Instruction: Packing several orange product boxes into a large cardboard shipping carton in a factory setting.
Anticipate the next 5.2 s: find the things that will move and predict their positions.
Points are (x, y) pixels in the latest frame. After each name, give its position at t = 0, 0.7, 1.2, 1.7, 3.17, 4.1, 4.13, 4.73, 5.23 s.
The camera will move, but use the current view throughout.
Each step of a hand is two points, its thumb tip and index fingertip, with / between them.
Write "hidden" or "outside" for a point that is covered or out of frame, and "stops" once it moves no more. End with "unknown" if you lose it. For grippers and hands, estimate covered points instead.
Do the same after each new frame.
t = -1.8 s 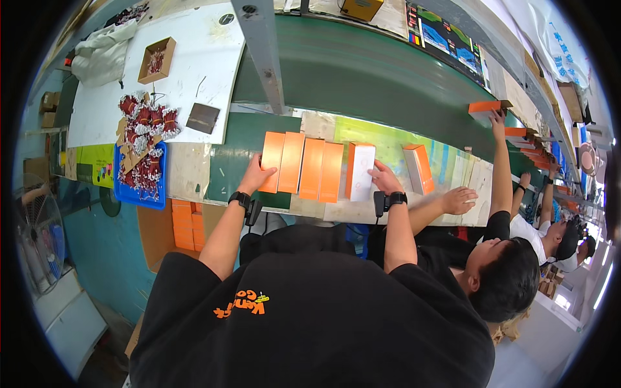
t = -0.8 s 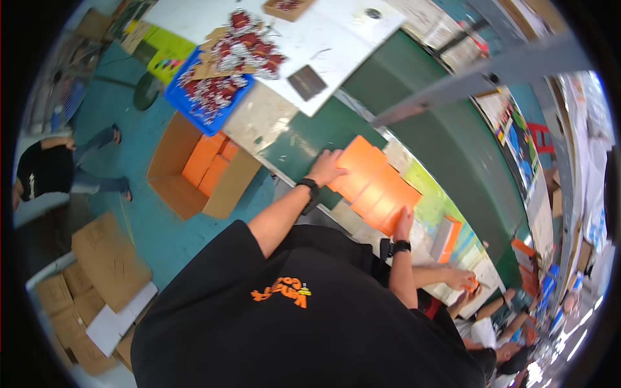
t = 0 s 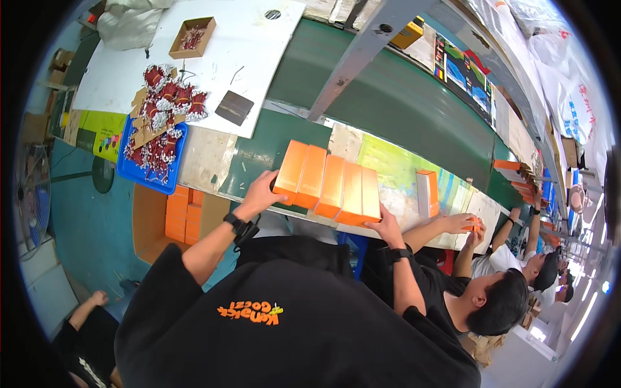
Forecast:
row of orange boxes: (320, 181) (318, 178) (315, 181) (237, 204) (207, 191) (212, 191) (211, 193) (203, 192) (197, 194)
orange and white box: (370, 196) (378, 188) (360, 191) (263, 193) (197, 174) (210, 169) (209, 170) (203, 171) (203, 171)
left hand: (287, 195)/(285, 171) (285, 192)/(276, 169) (291, 173)/(282, 166) (219, 225)/(205, 215) (206, 203)/(206, 205) (217, 201)/(213, 201) (216, 203)/(213, 202) (209, 209)/(207, 209) (199, 225)/(203, 219)
right hand: (365, 222)/(372, 202) (357, 206)/(366, 196) (356, 189)/(358, 187) (297, 192)/(301, 181) (212, 167)/(216, 160) (223, 175)/(225, 168) (221, 174)/(223, 166) (214, 182)/(210, 175) (191, 225)/(189, 222)

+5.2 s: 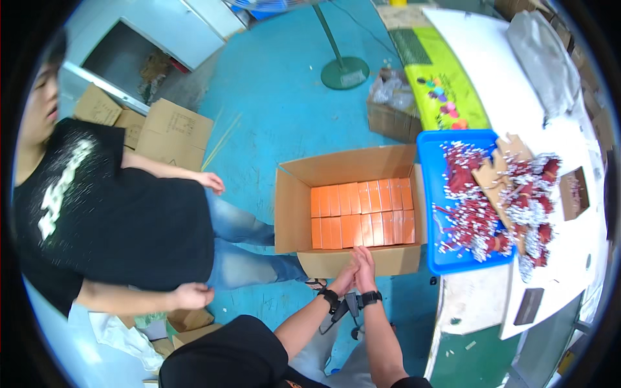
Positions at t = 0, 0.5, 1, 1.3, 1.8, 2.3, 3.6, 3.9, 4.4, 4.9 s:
left hand: (359, 263)/(365, 263) (419, 385)/(430, 377) outside outside (423, 301)/(417, 300) (394, 264)/(390, 265) (383, 337)/(380, 335) (414, 360)/(411, 356) outside outside
right hand: (356, 254)/(358, 246) outside unknown

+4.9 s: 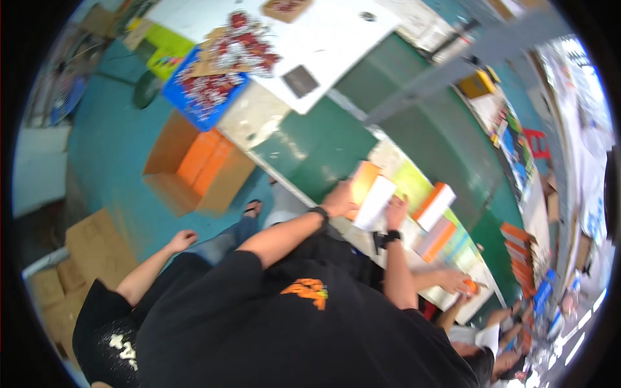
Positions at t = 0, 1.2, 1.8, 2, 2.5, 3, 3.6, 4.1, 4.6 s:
orange and white box: (361, 186) (355, 194) (351, 191) (353, 191) (350, 191) (344, 189) (335, 187) (351, 187) (233, 174)
orange and white box: (376, 203) (379, 202) (379, 202) (379, 202) (379, 202) (370, 201) (360, 201) (359, 199) (225, 173)
orange and white box: (434, 206) (409, 204) (393, 207) (393, 207) (393, 207) (384, 208) (373, 211) (372, 208) (249, 174)
orange and white box: (437, 240) (437, 240) (441, 201) (443, 200) (399, 206) (394, 209) (381, 217) (386, 218) (296, 175)
orange and white box: hidden hidden (448, 229) (448, 229) (448, 229) (419, 215) (409, 226) (392, 229) (273, 169)
left hand: (356, 209)/(353, 184) (350, 208)/(349, 184) (346, 206)/(346, 181) (347, 207)/(348, 182) (344, 206)/(346, 182) (341, 204)/(339, 181) (332, 201)/(331, 178) (348, 198)/(340, 179) (236, 195)/(220, 176)
right hand: (388, 198)/(398, 194) (395, 222)/(419, 214) (421, 206)/(437, 206) (432, 199)/(450, 203) (409, 214)/(429, 216) (396, 210)/(419, 209) (388, 213)/(411, 216) (399, 226)/(400, 230) (322, 184)/(330, 175)

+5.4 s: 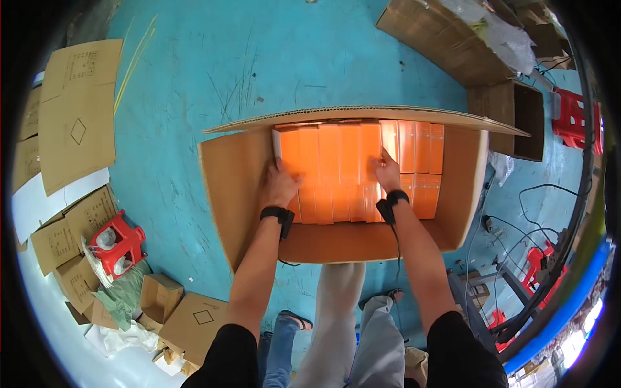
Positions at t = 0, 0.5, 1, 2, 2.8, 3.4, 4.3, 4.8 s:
orange and white box: (288, 155) (279, 161) (275, 159) (258, 162) hidden hidden hidden hidden
orange and white box: (309, 153) (300, 157) (297, 155) (279, 159) hidden hidden hidden hidden
orange and white box: (330, 152) (319, 156) (317, 154) (298, 156) hidden hidden hidden hidden
orange and white box: (350, 151) (337, 158) (332, 156) (313, 155) hidden hidden hidden hidden
orange and white box: (371, 150) (358, 153) (358, 152) (337, 152) hidden hidden hidden hidden
left hand: (296, 179)/(279, 165) (291, 181)/(295, 180) (301, 185)/(307, 186) (257, 178)/(272, 175) (323, 223)/(318, 215) (420, 355)/(414, 349) (472, 382)/(472, 376) (464, 380)/(462, 372)
right hand: (366, 161)/(375, 151) (356, 160)/(366, 144) (354, 162)/(362, 146) (330, 158)/(342, 142) outside outside outside (460, 376)/(467, 378)

